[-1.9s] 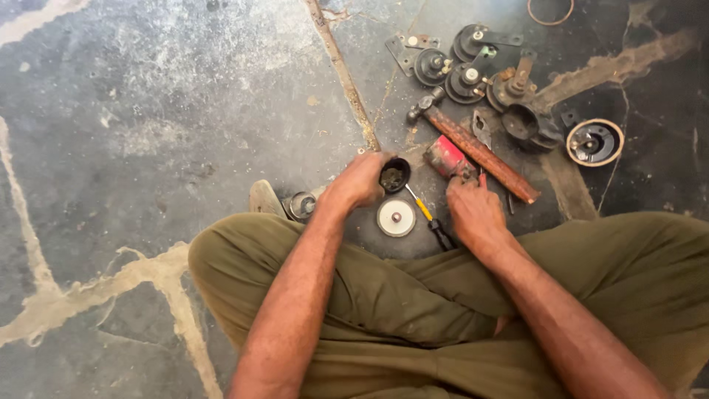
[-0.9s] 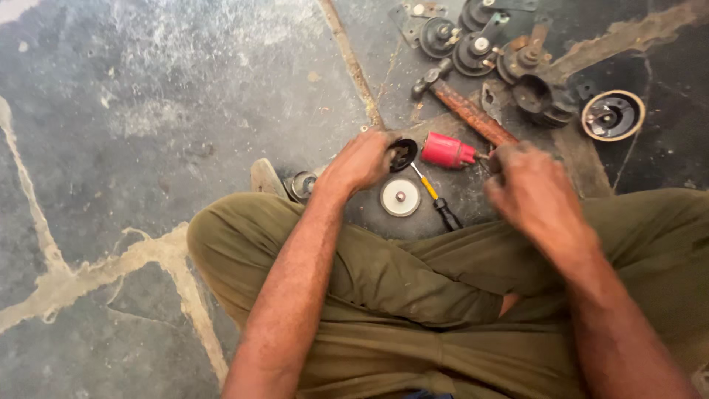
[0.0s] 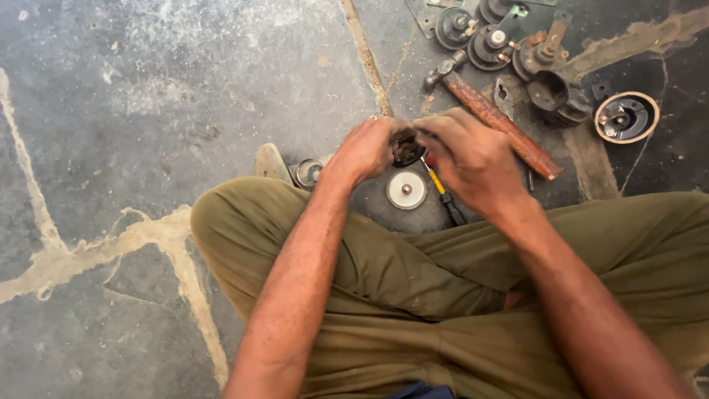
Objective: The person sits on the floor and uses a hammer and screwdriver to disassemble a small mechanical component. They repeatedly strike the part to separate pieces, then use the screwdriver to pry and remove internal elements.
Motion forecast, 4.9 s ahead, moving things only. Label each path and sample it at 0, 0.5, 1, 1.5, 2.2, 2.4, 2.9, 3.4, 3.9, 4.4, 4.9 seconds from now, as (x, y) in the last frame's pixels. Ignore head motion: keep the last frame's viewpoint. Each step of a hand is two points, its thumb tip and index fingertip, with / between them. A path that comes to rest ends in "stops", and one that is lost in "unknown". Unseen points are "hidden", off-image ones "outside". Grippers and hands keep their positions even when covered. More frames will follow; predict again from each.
ball-peen hammer with wooden handle: (494, 120) (494, 120) (494, 120) (494, 120) (496, 108) (490, 101) (460, 162) (458, 166) (461, 163) (471, 151) (487, 149)
small round black housing: (407, 147) (407, 151) (407, 151) (404, 163) (417, 156) (418, 153) (428, 149) (428, 147) (426, 144) (431, 143) (434, 144)
thin metal punch: (419, 135) (398, 140) (398, 139) (403, 140) (408, 141) (413, 136) hidden hidden hidden (426, 131) (425, 131)
left hand: (393, 148)/(413, 129) (394, 146)/(404, 135) (393, 145)/(404, 136) (392, 162)/(400, 149) (413, 149)/(401, 155) (416, 147)/(406, 153) (411, 147)/(414, 148) (419, 144)/(413, 150) (420, 140)/(418, 140) (427, 138)/(416, 144) (428, 139)/(418, 146)
right hand: (427, 138)/(424, 122) (401, 138)/(404, 128) (404, 139)/(404, 130) (405, 152)/(403, 142) (503, 144)/(528, 107) (499, 123)/(518, 96) (488, 209)/(495, 136) (485, 219)/(484, 151) (494, 224)/(495, 155) (505, 216)/(517, 142) (509, 216)/(527, 150)

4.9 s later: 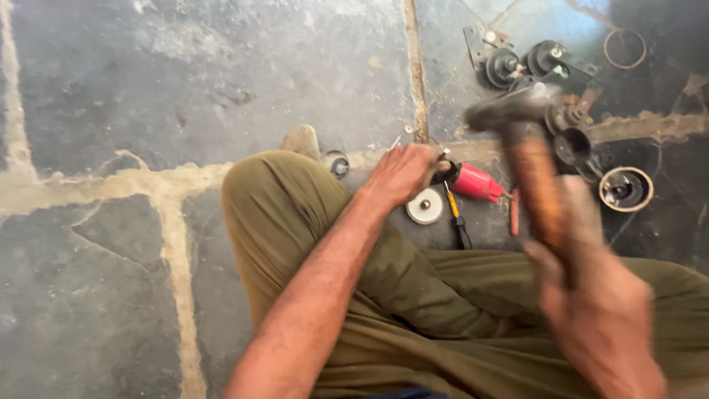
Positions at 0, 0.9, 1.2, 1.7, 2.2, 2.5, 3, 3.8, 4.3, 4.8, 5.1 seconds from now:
ball-peen hammer with wooden handle: (538, 186) (549, 193) (554, 194) (534, 203) (521, 205) (523, 204) (507, 179) (553, 175) (542, 178) (508, 179) (651, 155)
thin metal punch: (442, 156) (448, 151) (449, 150) (449, 151) (446, 148) (447, 148) (452, 151) stops
left hand: (445, 164)/(430, 168) (455, 158)/(445, 154) (454, 159)/(440, 160) (453, 162)/(449, 157) (451, 158)/(447, 150) (452, 159)/(454, 147) (455, 161)/(453, 152) (454, 164)/(449, 158) stops
right hand: (533, 250)/(578, 197) (539, 247)/(584, 193) (539, 249)/(587, 195) (525, 256)/(565, 202) (516, 258)/(552, 204) (518, 255)/(555, 202) (521, 238)/(546, 170) (532, 225)/(581, 167) (544, 230)/(579, 191) (522, 232)/(546, 175) (597, 225)/(675, 180)

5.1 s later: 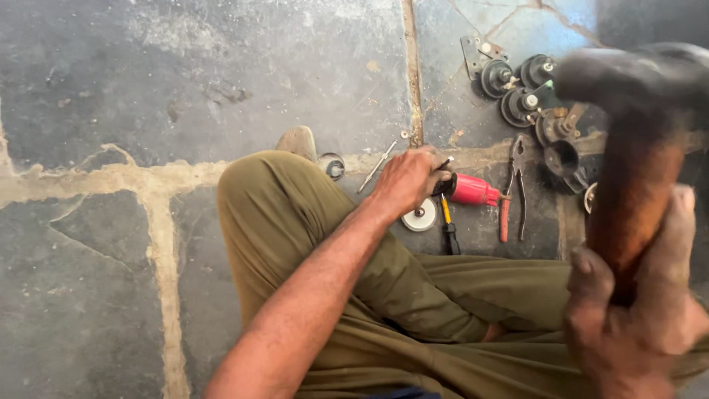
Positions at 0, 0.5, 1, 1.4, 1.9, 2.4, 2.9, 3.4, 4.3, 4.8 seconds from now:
ball-peen hammer with wooden handle: (636, 177) (649, 186) (644, 180) (572, 203) (551, 204) (550, 206) (548, 165) (519, 183) (513, 192) (514, 188)
small round black housing: (444, 183) (446, 187) (446, 184) (440, 180) (440, 176) (439, 171) (448, 178) (451, 181) (450, 174) (454, 169)
thin metal punch: (444, 164) (446, 168) (445, 164) (444, 156) (443, 152) (436, 145) (448, 143) (462, 157) (454, 157) (455, 157)
left hand: (446, 175)/(441, 170) (447, 179)/(443, 172) (448, 176)/(442, 169) (450, 166)/(445, 160) (449, 162)/(444, 158) (445, 156)/(442, 151) (454, 156)/(453, 150) (460, 166)/(467, 152) (459, 169)/(460, 161) (461, 168)/(460, 161)
right hand: (584, 241)/(659, 202) (546, 243)/(586, 198) (601, 257)/(680, 197) (557, 262)/(603, 213) (540, 260)/(579, 209) (538, 261)/(578, 211) (543, 225)/(584, 169) (522, 232)/(549, 177) (514, 241)/(541, 188) (526, 248)/(553, 193)

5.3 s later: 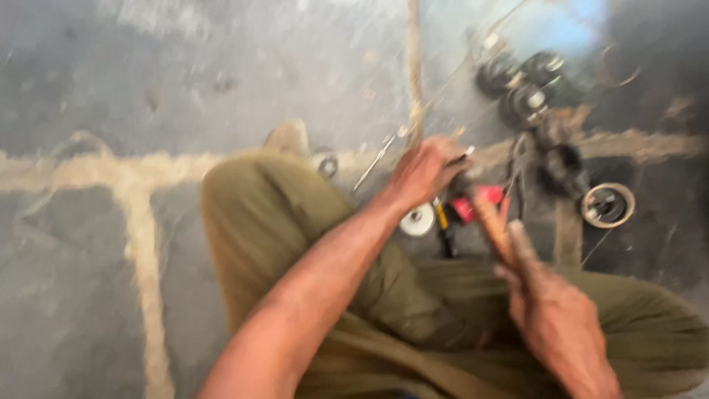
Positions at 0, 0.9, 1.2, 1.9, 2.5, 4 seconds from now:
ball-peen hammer with wooden handle: (492, 228) (675, 215) (539, 186) (538, 188) (561, 186) (470, 164)
small round black housing: (454, 170) (458, 165) (459, 160) (461, 163) (457, 172) (453, 188)
left hand: (465, 164)/(461, 158) (463, 169)/(462, 159) (464, 166)/(458, 155) (463, 166)/(451, 162) (458, 166)/(452, 160) (437, 181)/(452, 162)
right hand: (503, 268)/(516, 215) (545, 243)/(587, 189) (538, 246)/(578, 194) (546, 258)/(576, 212) (549, 235)/(596, 191) (486, 186)/(494, 162)

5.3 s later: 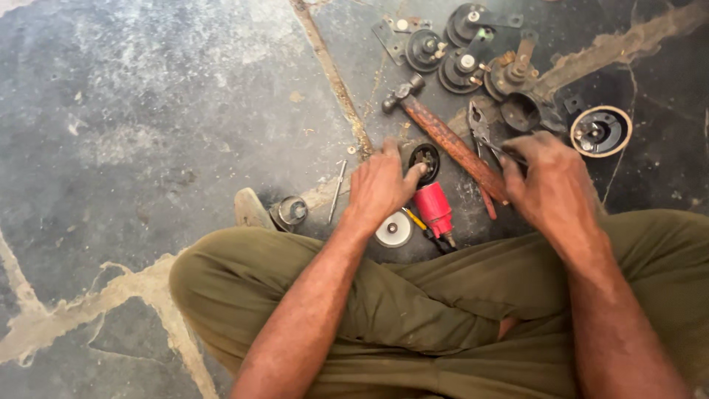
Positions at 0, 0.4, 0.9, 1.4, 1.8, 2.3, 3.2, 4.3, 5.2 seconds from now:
ball-peen hammer with wooden handle: (451, 144) (451, 144) (451, 144) (451, 144) (451, 144) (451, 144) (451, 144) (547, 152) (561, 164)
small round black housing: (422, 163) (410, 172) (406, 168) (407, 169) (407, 170) (415, 165) hidden (443, 163) (450, 155)
thin metal punch: (498, 150) (491, 142) (458, 151) (439, 164) (428, 169) (428, 165) hidden (453, 146) (455, 138)
left hand: (418, 169)/(391, 150) (405, 168)/(396, 147) (400, 160)/(394, 146) (408, 152)/(400, 146) (408, 151)/(406, 142) (412, 154)/(417, 143) (430, 169)/(433, 159) (450, 160)/(443, 154) (458, 152)/(448, 148)
right hand: (503, 156)/(506, 143) (484, 142)/(496, 138) (470, 150)/(482, 144) (450, 169)/(456, 157) (437, 174)/(444, 163) (431, 167)/(442, 159) (427, 159)/(440, 156) (554, 216)/(566, 191) (553, 238)/(593, 167)

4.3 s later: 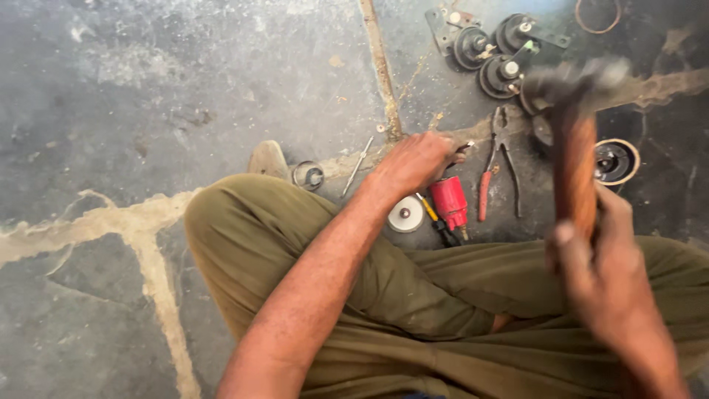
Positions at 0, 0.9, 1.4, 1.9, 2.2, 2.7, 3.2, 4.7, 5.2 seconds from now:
ball-peen hammer with wooden handle: (575, 161) (605, 168) (588, 160) (531, 167) (675, 139) (590, 154) (560, 171) (513, 178) (559, 130)
small round black housing: (450, 162) (460, 156) (461, 151) (460, 151) (462, 146) (464, 149) (466, 148) hidden hidden
thin metal punch: (463, 147) (468, 140) (469, 135) (468, 135) (468, 132) (469, 134) (472, 136) (465, 142) (466, 137)
left hand: (458, 160)/(451, 154) (469, 153)/(457, 149) (471, 149)/(459, 144) (472, 149)/(460, 143) (472, 143)/(456, 140) (470, 147)/(459, 144) (473, 150)/(458, 148) (463, 152)/(455, 147) (470, 149)/(450, 149)
right hand: (567, 221)/(574, 202) (571, 239)/(621, 179) (564, 222)/(614, 163) (531, 221)/(560, 160) (622, 236)/(704, 170) (588, 227)/(641, 157) (561, 234)/(601, 170) (524, 223)/(538, 172) (549, 180)/(590, 121)

